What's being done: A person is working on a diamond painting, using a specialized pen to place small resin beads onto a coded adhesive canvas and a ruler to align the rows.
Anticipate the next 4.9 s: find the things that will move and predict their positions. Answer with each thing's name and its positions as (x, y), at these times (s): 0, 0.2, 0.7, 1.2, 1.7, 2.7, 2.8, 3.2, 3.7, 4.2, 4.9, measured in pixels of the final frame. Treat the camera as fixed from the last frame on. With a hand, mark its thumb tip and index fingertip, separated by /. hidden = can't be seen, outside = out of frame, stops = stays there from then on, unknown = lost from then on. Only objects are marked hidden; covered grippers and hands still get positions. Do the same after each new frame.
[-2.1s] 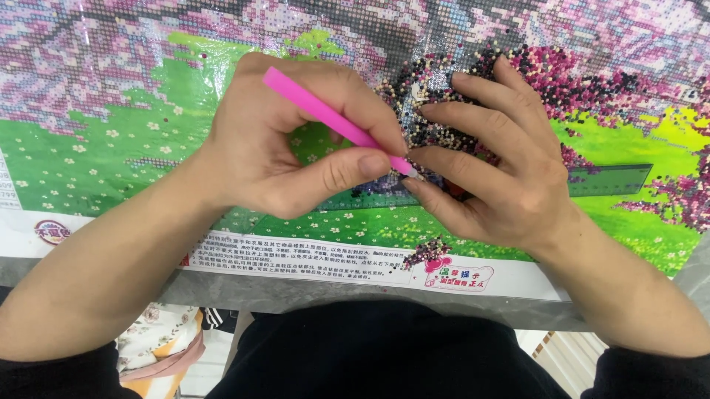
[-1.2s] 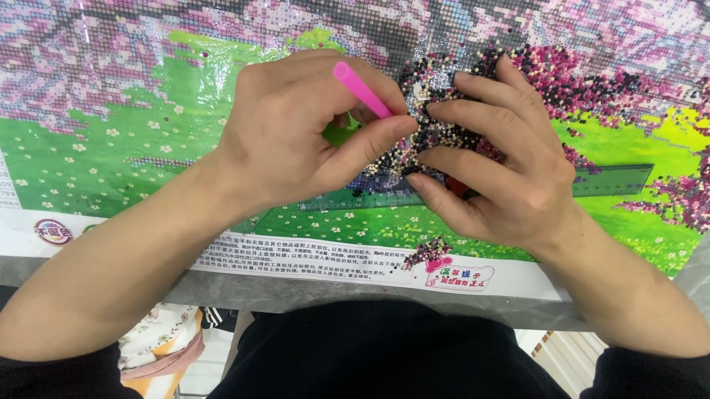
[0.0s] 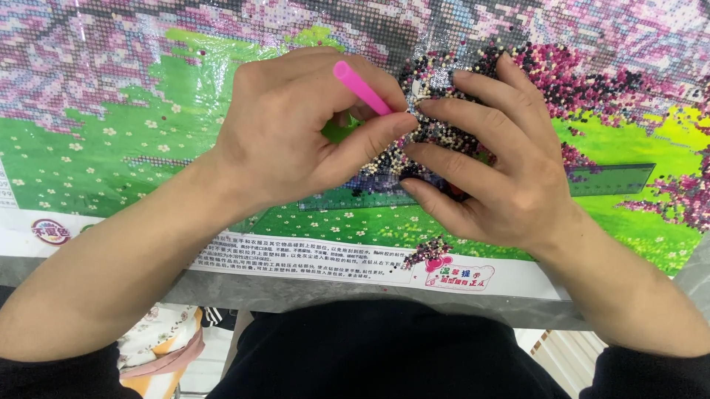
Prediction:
right hand: (401, 181)/(411, 148) (400, 180)/(411, 148) (400, 181)/(413, 149) (400, 179)/(414, 149) (400, 179)/(419, 151) (410, 164)/(421, 139) (410, 163)/(421, 138) (409, 164)/(416, 134) (408, 163)/(416, 134) (408, 163)/(418, 142) (410, 165)/(422, 143)

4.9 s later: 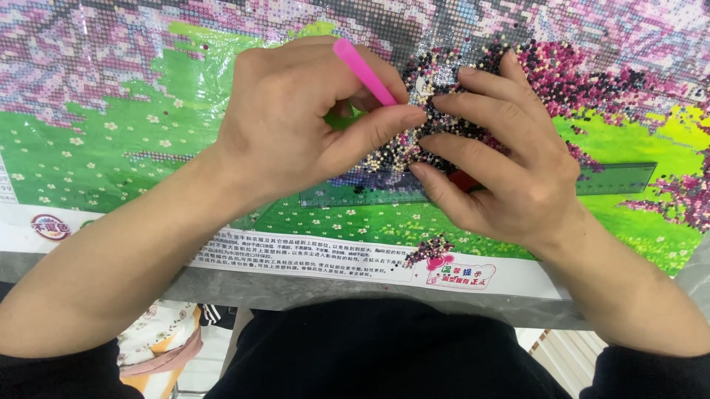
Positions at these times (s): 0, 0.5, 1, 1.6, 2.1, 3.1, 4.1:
pink diamond painting pen: (369, 78) (371, 84) (375, 95) (371, 87) (367, 82) (372, 88) (373, 92)

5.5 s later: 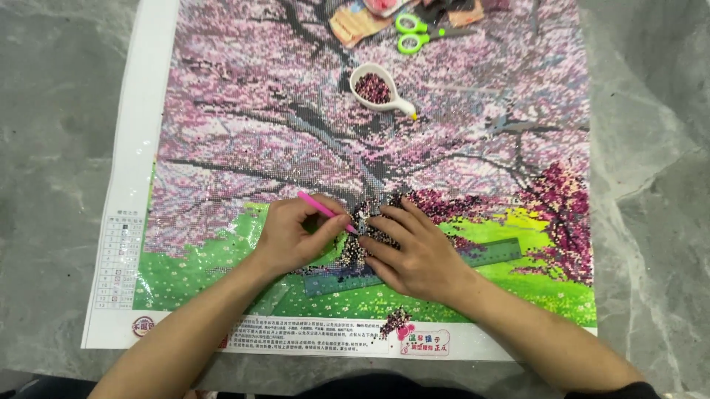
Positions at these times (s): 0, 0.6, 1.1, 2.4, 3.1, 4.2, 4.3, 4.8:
pink diamond painting pen: (327, 212) (265, 190) (272, 164) (332, 177) (327, 194) (333, 176) (325, 147) (325, 147)
translucent blue ruler: (413, 267) (413, 267) (410, 257) (390, 193) (387, 190) (376, 187) (376, 189) (375, 197)
small red wax square: (398, 255) (398, 255) (398, 255) (380, 194) (379, 193) (360, 196) (362, 198) hidden
left hand: (347, 220)/(348, 222) (296, 172)/(295, 173) (282, 162)/(279, 155) (321, 186)/(332, 188) (352, 217)/(353, 222) (348, 229)/(348, 232) (346, 228)/(342, 233) (343, 219)/(339, 233)
right hand: (363, 259)/(361, 242) (360, 269)/(360, 245) (396, 257)/(374, 228) (410, 233)/(391, 209) (413, 235)/(394, 210) (421, 225)/(410, 200) (424, 216)/(411, 198) (428, 223)/(404, 207)

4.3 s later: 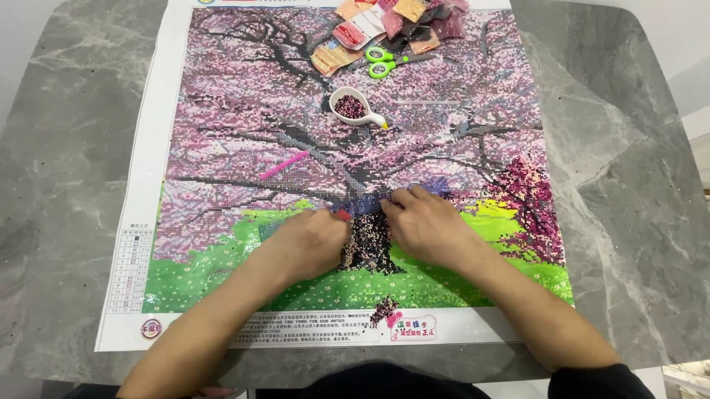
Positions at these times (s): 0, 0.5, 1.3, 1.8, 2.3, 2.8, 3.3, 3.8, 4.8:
translucent blue ruler: (356, 206) (357, 212) (361, 214) (352, 215) (353, 215) (356, 214) (357, 216) stops
small red wax square: (343, 215) hidden hidden (370, 222) (374, 235) (375, 238) (381, 242) (391, 237) hidden
left hand: (329, 241)/(326, 248) (323, 232)/(322, 246) (327, 237)/(331, 234) (315, 232)/(321, 227) (314, 231)/(322, 225) (321, 228)/(329, 227) (322, 226)/(323, 231) (321, 230)/(322, 235) (330, 240)/(325, 245)
right hand: (398, 220)/(386, 207) (403, 225)/(381, 215) (350, 245)/(352, 230) (371, 232)/(376, 223) (370, 249)/(373, 236) (371, 246)/(372, 235) (382, 247)/(377, 242) (389, 251)/(387, 250) (394, 232)/(375, 226)

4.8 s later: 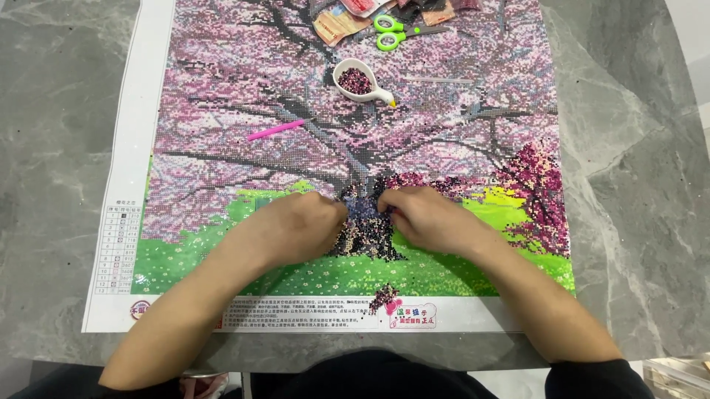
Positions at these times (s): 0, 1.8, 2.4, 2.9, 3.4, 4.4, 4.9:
translucent blue ruler: (361, 205) (358, 205) (361, 202) (361, 191) (367, 190) (359, 191) (359, 193)
small red wax square: hidden hidden (398, 217) hidden hidden (386, 203) (389, 204)
left hand: (332, 225)/(326, 231) (331, 229)/(324, 228) (330, 227)/(322, 233) (335, 216)/(329, 216) (349, 213)/(343, 205) (324, 203)/(324, 190) (314, 213)/(320, 188)
right hand: (399, 218)/(379, 211) (591, 199)/(555, 198) (396, 219)/(393, 217) (394, 205)/(392, 208) (394, 203)/(390, 205) stops

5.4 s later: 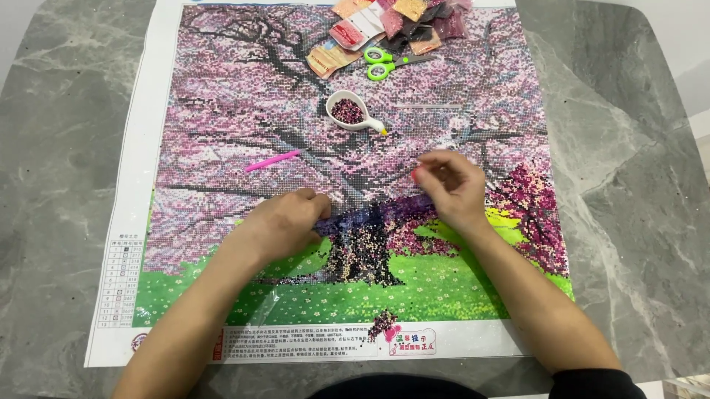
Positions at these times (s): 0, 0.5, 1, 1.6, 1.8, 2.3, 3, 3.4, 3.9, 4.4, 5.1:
pink diamond painting pen: (272, 161) (272, 161) (272, 161) (295, 189) (304, 200) (332, 235) (411, 288) (417, 288) (415, 285) (396, 276) (336, 261)
small red wax square: (415, 174) (367, 211) (374, 214) (389, 203) (377, 211) (375, 216) (375, 215) (377, 213) (376, 214) (376, 213) (372, 209)
left hand: (314, 245)/(319, 221) (316, 241)/(321, 223) (314, 241)/(319, 221) (288, 180)/(291, 152) (282, 172)/(295, 162) (342, 208)/(362, 212) (417, 302)/(416, 297) (421, 300)/(413, 298) (421, 299)/(415, 298) (408, 296)/(420, 297) (356, 270)/(354, 268)
right hand: (417, 170)/(416, 161) (364, 212)/(378, 162) (370, 219)/(383, 167) (386, 205)/(386, 197) (374, 213)/(375, 209) (376, 211)/(372, 210) (374, 211)/(373, 208) (372, 214)/(373, 210) (372, 215)/(373, 209) (372, 215)/(373, 208) (368, 214)/(368, 204)

